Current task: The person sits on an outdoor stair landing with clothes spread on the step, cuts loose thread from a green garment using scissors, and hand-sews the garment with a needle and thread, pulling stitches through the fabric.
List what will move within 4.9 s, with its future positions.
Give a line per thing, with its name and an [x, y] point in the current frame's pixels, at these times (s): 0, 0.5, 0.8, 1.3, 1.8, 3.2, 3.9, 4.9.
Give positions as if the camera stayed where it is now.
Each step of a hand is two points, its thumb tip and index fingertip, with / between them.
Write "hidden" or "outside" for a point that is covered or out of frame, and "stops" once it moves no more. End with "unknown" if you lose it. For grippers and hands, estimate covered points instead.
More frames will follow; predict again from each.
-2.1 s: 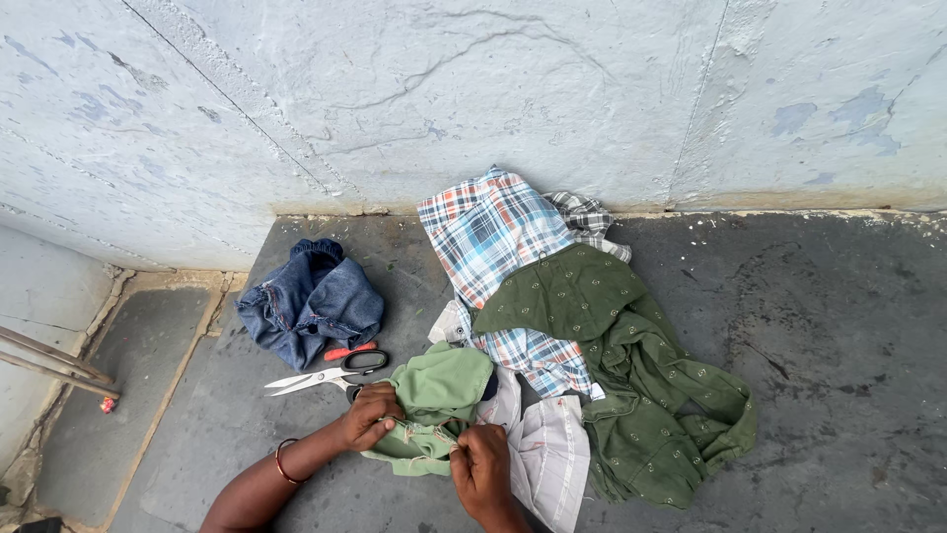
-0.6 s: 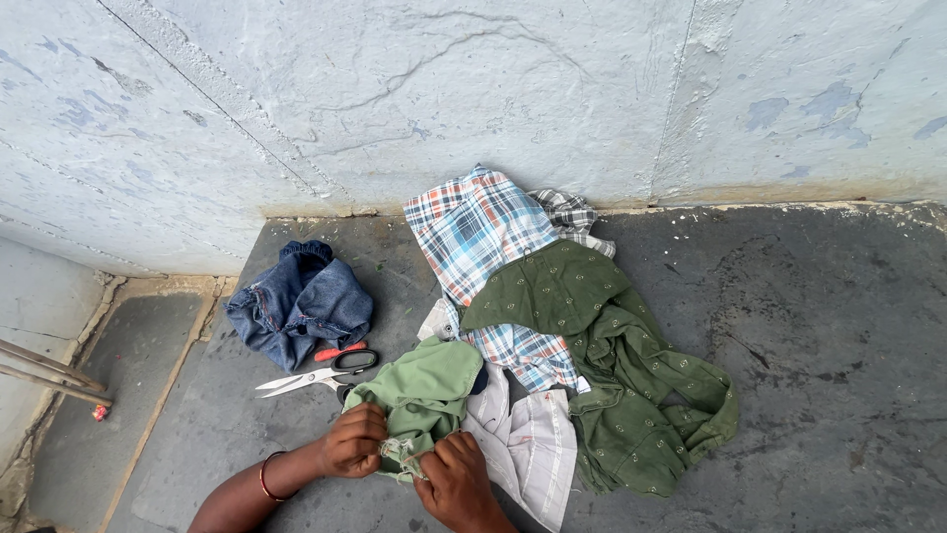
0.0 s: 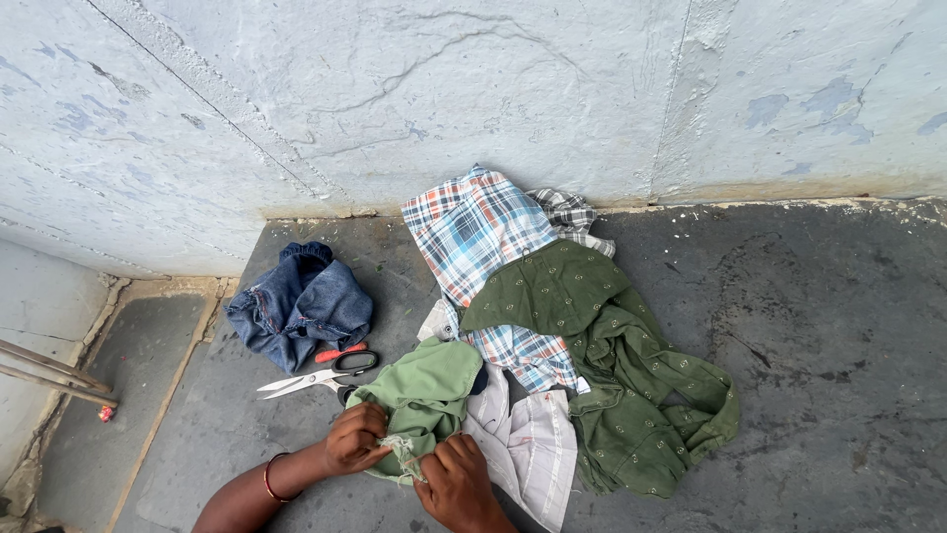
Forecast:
black-handled scissors: [326, 376] [326, 376] [326, 376] [326, 376] [326, 376] [304, 356] [355, 477] [384, 432]
tuft of loose pale thread: [400, 447] [389, 442] [375, 434] [381, 429] [386, 426] [386, 426] hidden hidden
left hand: [400, 447]/[375, 441] [383, 446]/[387, 441] [360, 421]/[365, 429] [386, 428]/[388, 424] [361, 390]/[371, 392] [307, 368]/[301, 347] [358, 482]/[355, 486] [379, 476]/[368, 484]
right hand: [420, 479]/[431, 472] [422, 473]/[425, 473] [421, 461]/[430, 462] [427, 458]/[432, 449] [420, 461]/[443, 438] [428, 452]/[434, 433] [385, 507]/[392, 491] [422, 490]/[430, 448]

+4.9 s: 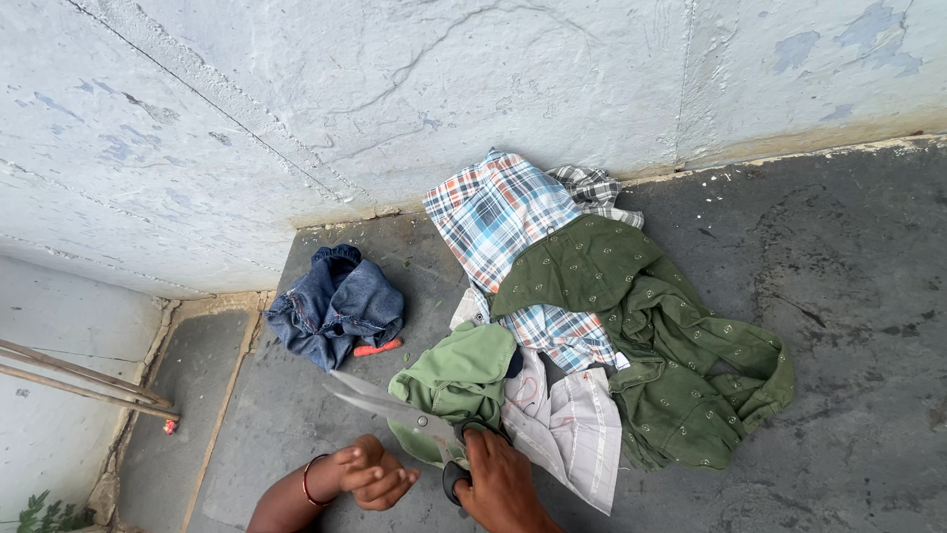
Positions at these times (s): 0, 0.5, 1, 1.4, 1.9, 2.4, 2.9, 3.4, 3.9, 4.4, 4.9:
black-handled scissors: [423, 422] [440, 431] [469, 416] [405, 471] [413, 462] [425, 457] [417, 460] [420, 463] [413, 473] [411, 469] [449, 425]
tuft of loose pale thread: hidden hidden [434, 409] [392, 373] [394, 383] [406, 414] [398, 415] [387, 399] [395, 391] [397, 395] [418, 385]
left hand: [423, 464]/[412, 473] [448, 424]/[454, 405] [419, 395]/[431, 400] [379, 359]/[386, 361] [376, 371]/[382, 369] [392, 413]/[396, 410] [387, 410]/[392, 406] [365, 394]/[373, 397] [404, 391]/[402, 383] [395, 398]/[392, 393] [418, 383]/[418, 384]
right hand: [466, 477]/[471, 436] [432, 503]/[444, 468] [444, 461]/[459, 425] [388, 515]/[401, 489] [389, 505]/[404, 483] [395, 501]/[412, 482] [395, 512]/[416, 483] [390, 511]/[412, 487] [386, 510]/[407, 484] [383, 503]/[405, 472] [417, 458]/[432, 441]

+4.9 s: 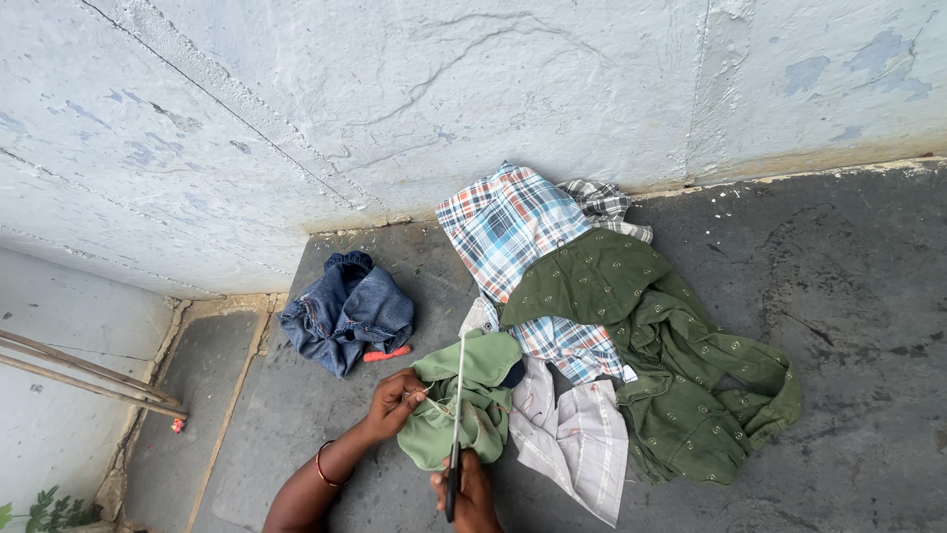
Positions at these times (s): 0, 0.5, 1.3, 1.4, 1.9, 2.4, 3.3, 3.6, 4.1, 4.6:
black-handled scissors: [456, 432] [471, 414] [442, 450] [435, 459] [478, 417] [433, 459] [463, 428] [446, 445] stops
tuft of loose pale thread: [426, 392] [424, 378] [421, 355] [416, 354] [433, 365] [409, 353] hidden hidden [433, 344] [435, 351]
left hand: [427, 391]/[426, 391] [434, 421]/[434, 394] [420, 355]/[421, 349] [419, 349]/[419, 348] [429, 350]/[429, 353] [413, 335]/[412, 340] [453, 367]/[440, 354] [462, 358]/[449, 355] [434, 334]/[439, 338] [437, 355]/[435, 360]
right hand: [424, 464]/[439, 448] [444, 454]/[458, 435] [424, 508]/[443, 487] [418, 516]/[440, 494] [453, 454]/[468, 448] [409, 505]/[430, 488] [447, 474]/[458, 467] [429, 490]/[441, 482] [420, 497]/[441, 484] [420, 490]/[439, 462]

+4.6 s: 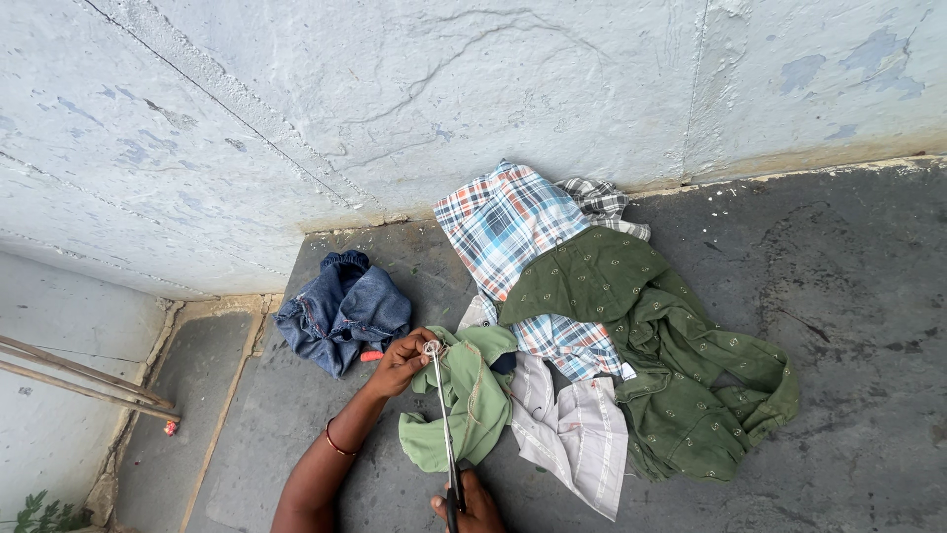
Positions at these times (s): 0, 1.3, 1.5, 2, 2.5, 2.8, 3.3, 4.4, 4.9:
black-handled scissors: [448, 449] [463, 434] [454, 439] [440, 442] [454, 433] [448, 437] [426, 454] [445, 432] [462, 425]
tuft of loose pale thread: [434, 349] [435, 362] [422, 363] [390, 372] [388, 376] [351, 349] [365, 390] hidden [366, 358]
left hand: [435, 353]/[433, 358] [430, 360]/[426, 365] [413, 359]/[414, 363] [388, 365]/[394, 360] [411, 365]/[411, 350] [367, 335]/[369, 324] [377, 385]/[383, 377] [411, 362]/[423, 342] [388, 354]/[389, 360]
right hand: [418, 490]/[437, 461] [437, 475]/[441, 459] [431, 482]/[435, 467] [425, 495]/[436, 453] [428, 482]/[442, 467] [428, 491]/[439, 471] [406, 512]/[419, 486] [423, 488]/[427, 467] [436, 461]/[445, 458]

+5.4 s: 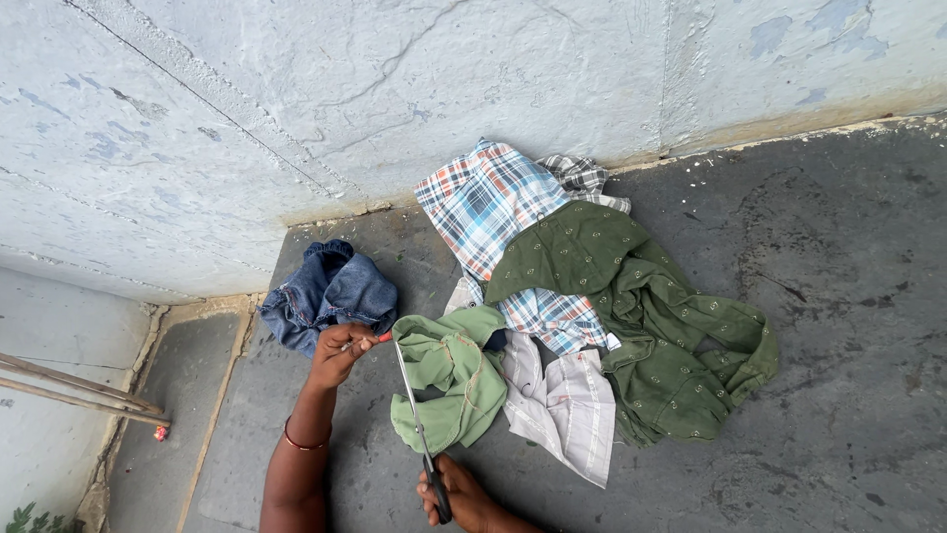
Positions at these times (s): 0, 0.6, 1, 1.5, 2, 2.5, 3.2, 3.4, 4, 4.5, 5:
black-handled scissors: [420, 434] [412, 406] [415, 403] [398, 439] [414, 464] [453, 365] [536, 339] stops
tuft of loose pale thread: [346, 346] [350, 365] [342, 327] [335, 316] hidden hidden hidden hidden hidden hidden hidden
needle with orange thread: hidden hidden hidden hidden hidden hidden [460, 390] [460, 390] [439, 407] [421, 422] [446, 413]
left hand: [376, 336]/[382, 334] [377, 370]/[384, 365] [361, 314]/[367, 313] [343, 305]/[355, 306] [363, 348]/[368, 323] [378, 340]/[369, 310] [401, 350]/[415, 339] [381, 348]/[393, 338] [413, 335]/[421, 303] [404, 342]/[415, 335] [425, 382]/[429, 373]
right hand: [408, 480]/[413, 473] [397, 452]/[408, 441] [395, 450]/[416, 439] [417, 490]/[434, 467] [445, 494]/[445, 473] [482, 425]/[492, 397] [496, 396]/[510, 369] [473, 413]/[487, 379] [437, 470]/[430, 450] [443, 439]/[444, 423] [467, 406]/[485, 406]

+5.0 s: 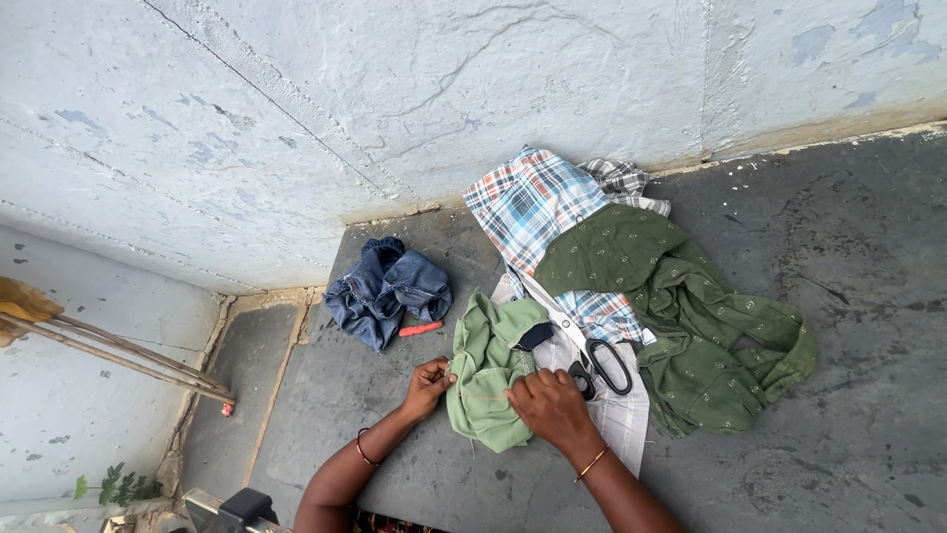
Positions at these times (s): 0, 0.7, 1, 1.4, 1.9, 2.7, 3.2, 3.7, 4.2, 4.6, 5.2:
needle with orange thread: [485, 397] [463, 375] [461, 377] [461, 369] [463, 368] [470, 355] [466, 359] [454, 358] [451, 364] [484, 345] [459, 368]
left hand: [467, 368]/[471, 360] [436, 346]/[448, 350] [444, 346]/[455, 351] [440, 347]/[451, 351] [447, 346]/[457, 350] [448, 348]/[456, 348] [471, 362]/[470, 352] [453, 354]/[456, 357] [441, 342]/[447, 341] [437, 341]/[444, 341] [442, 354]/[450, 348]
right hand: [505, 391]/[522, 392] [456, 391]/[462, 385] [455, 394]/[458, 370] [457, 392]/[462, 359] [459, 389]/[465, 359] [467, 341]/[480, 340] [469, 351]/[472, 342] [461, 357]/[467, 349] [450, 380]/[456, 379] [532, 340]/[538, 338] [460, 379]/[466, 377]

